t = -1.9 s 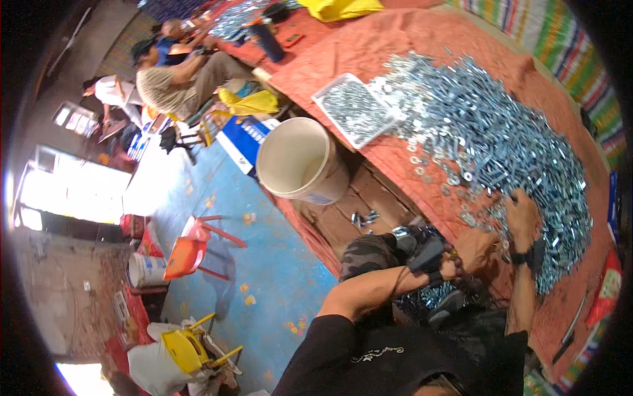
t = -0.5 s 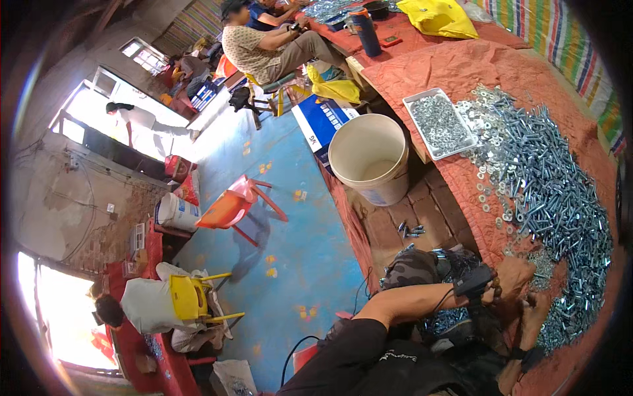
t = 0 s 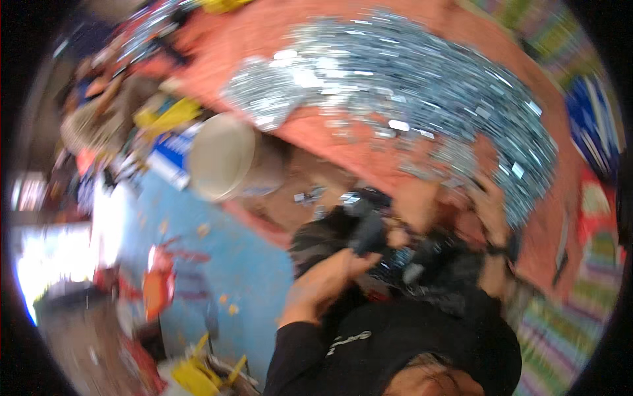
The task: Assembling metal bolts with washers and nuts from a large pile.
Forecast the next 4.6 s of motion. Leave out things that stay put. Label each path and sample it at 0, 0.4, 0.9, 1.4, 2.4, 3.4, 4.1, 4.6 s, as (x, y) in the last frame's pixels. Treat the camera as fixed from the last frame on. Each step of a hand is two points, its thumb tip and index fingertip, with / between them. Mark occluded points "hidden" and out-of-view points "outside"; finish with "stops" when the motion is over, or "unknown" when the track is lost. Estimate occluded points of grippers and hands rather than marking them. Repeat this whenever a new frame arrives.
steel bolt: hidden (447, 194) (447, 198) (447, 198) (444, 203) (428, 169) (430, 173) (436, 178)
left hand: (434, 201)/(436, 187) (436, 198)/(436, 193) (430, 201)/(441, 193) (432, 203)/(438, 195) (442, 207)/(441, 211) (427, 174)/(430, 181) (431, 180)/(432, 188) (436, 184)/(436, 191)
right hand: (469, 190)/(468, 182) (463, 203)/(469, 186) (461, 207)/(465, 196) (466, 202)/(466, 187) (460, 205)/(456, 195) (444, 184)/(447, 176) (460, 182)/(456, 178) (469, 194)/(465, 188)

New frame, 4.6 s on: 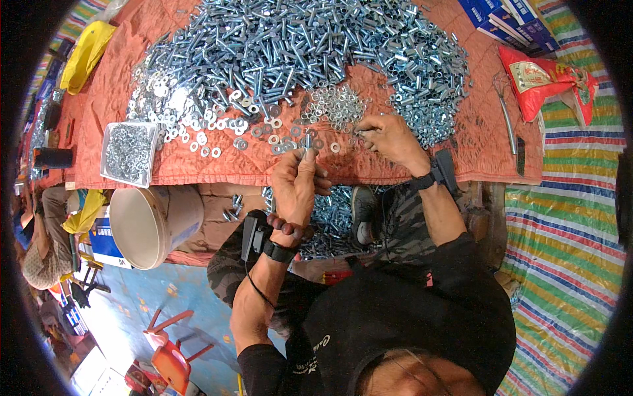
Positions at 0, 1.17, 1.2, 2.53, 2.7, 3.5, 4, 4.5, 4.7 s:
steel bolt: (309, 144) (336, 160) (337, 160) (338, 144) (336, 141) (349, 143) (343, 143) (275, 133) (264, 137)
flat metal washer: (357, 132) (350, 151) (351, 152) (338, 146) (335, 144) (348, 147) (342, 146) (276, 136) (265, 139)
steel hex nut: hidden hidden hidden hidden (393, 117) (357, 134) hidden hidden hidden
left hand: (310, 151)/(318, 155) (332, 165)/(329, 164) (333, 166)/(329, 164) (338, 152)/(343, 147) (335, 150)/(339, 149) (346, 152)/(351, 153) (342, 150)/(349, 155) (279, 140)/(290, 141) (268, 144)/(280, 143)
right hand: (366, 133)/(359, 129) (360, 146)/(352, 148) (359, 148)/(351, 150) (410, 104)/(409, 101) (397, 122)/(398, 117) (365, 133)/(364, 130) (364, 138)/(361, 135) (356, 131)/(355, 126) (360, 129)/(360, 124)

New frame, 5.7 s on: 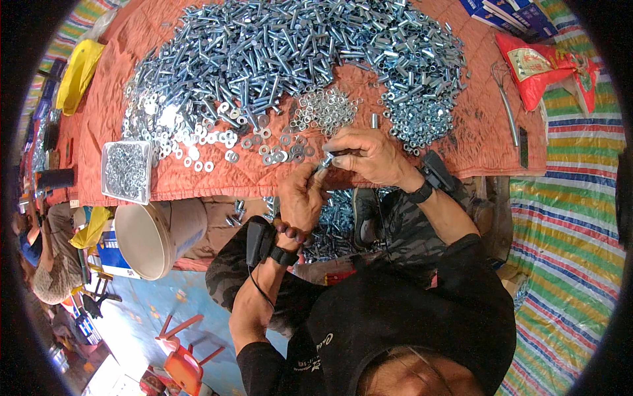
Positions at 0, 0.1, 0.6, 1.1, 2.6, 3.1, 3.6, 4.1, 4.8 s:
steel bolt: (325, 163) (326, 165) (332, 166) (336, 168) (340, 165) (333, 155) (359, 191) hidden hidden
steel hex nut: (329, 156) (330, 160) (338, 164) (340, 167) (346, 162) (335, 152) (363, 190) hidden hidden
steel bolt: hidden hidden hidden hidden hidden hidden hidden (257, 120) (318, 113)
left hand: (321, 170)/(323, 173) (322, 171)/(323, 174) (325, 173)/(328, 162) (331, 176)/(335, 167) (328, 174)/(334, 161) (331, 161)/(329, 157) (353, 194)/(352, 185) (263, 125)/(254, 123) (310, 120)/(305, 110)
right hand: (338, 162)/(329, 151) (340, 163)/(331, 152) (346, 164)/(347, 153) (348, 166)/(351, 153) (355, 166)/(362, 159) (375, 138)/(349, 159) (378, 118)/(384, 118) (370, 122)/(369, 110) (372, 115)/(359, 103)

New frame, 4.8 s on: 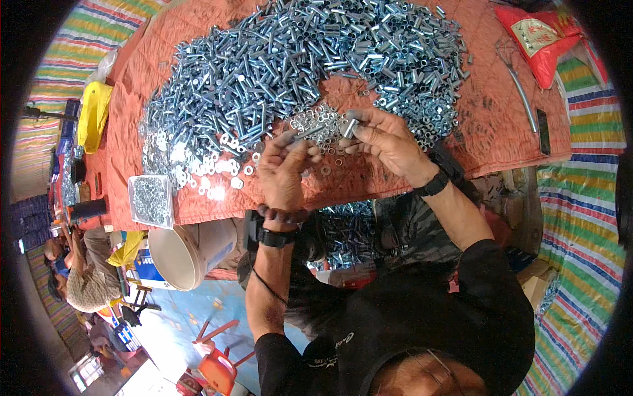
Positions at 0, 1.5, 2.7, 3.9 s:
steel bolt: (309, 133) (339, 159) (260, 164) (331, 167)
short metal sleeve: (350, 128) (343, 148) hidden hidden
left hand: (300, 141)/(296, 132) (333, 164)/(335, 161) (249, 161)/(267, 154) (325, 177)/(331, 159)
right hand: (360, 128)/(347, 116) (346, 151)/(341, 146) (345, 168)/(342, 159) (352, 145)/(349, 146)

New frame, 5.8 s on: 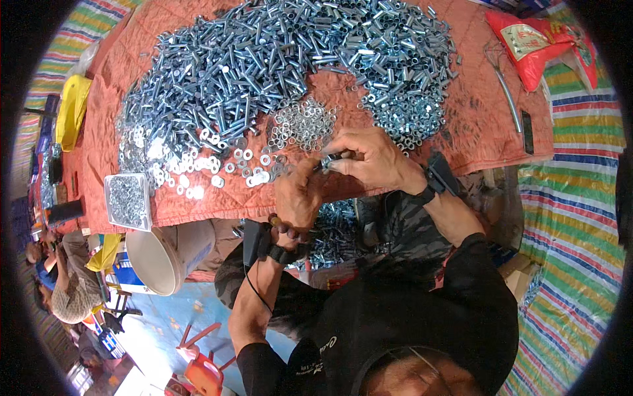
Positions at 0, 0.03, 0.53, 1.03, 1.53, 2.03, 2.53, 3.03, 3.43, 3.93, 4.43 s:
steel bolt: (321, 165) (322, 165) (332, 176) (320, 161) (314, 156) (310, 154) (317, 160) hidden hidden hidden hidden
steel hex nut: (328, 160) (328, 160) (337, 172) (324, 159) (317, 153) (313, 150) (319, 157) hidden hidden hidden hidden
steel bolt: hidden hidden hidden hidden hidden hidden hidden (322, 83) (315, 81) (330, 164) hidden
left hand: (319, 174)/(320, 157) (319, 173)/(321, 156) (334, 181)/(335, 187) (316, 173)/(317, 157) (309, 168)/(310, 155) (307, 163)/(304, 152) (316, 169)/(315, 158) (323, 223)/(330, 210) (309, 212)/(314, 189) (266, 235)/(277, 228) (297, 226)/(307, 223)
right hand: (338, 165)/(331, 153) (338, 164)/(332, 153) (342, 176)/(337, 164) (343, 146)/(341, 150) (355, 138)/(328, 147) (355, 142)/(325, 148) (344, 141)/(334, 143) (316, 87)/(320, 82) (319, 94)/(326, 99) (336, 161)/(338, 161) (355, 128)/(357, 126)

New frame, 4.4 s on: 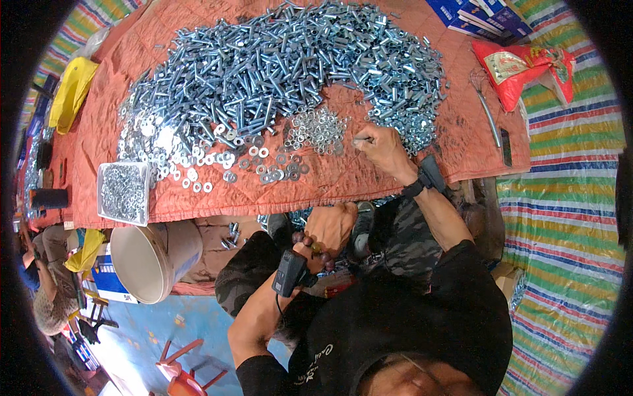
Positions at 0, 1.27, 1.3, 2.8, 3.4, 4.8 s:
steel bolt: hidden (352, 185) (351, 185) (322, 161) (342, 171) (268, 144)
short metal sleeve: hidden hidden hidden (339, 155) (349, 169) (270, 149)
left hand: (298, 234)/(309, 231) (284, 248)/(290, 233) (283, 248)/(289, 234) (310, 173)/(312, 166) (341, 189)/(339, 172) (271, 152)/(276, 144)
right hand: (360, 141)/(361, 139) (371, 97)/(371, 97) (371, 96)/(371, 96) (351, 160)/(345, 148) (352, 170)/(344, 154) (355, 134)/(359, 139)

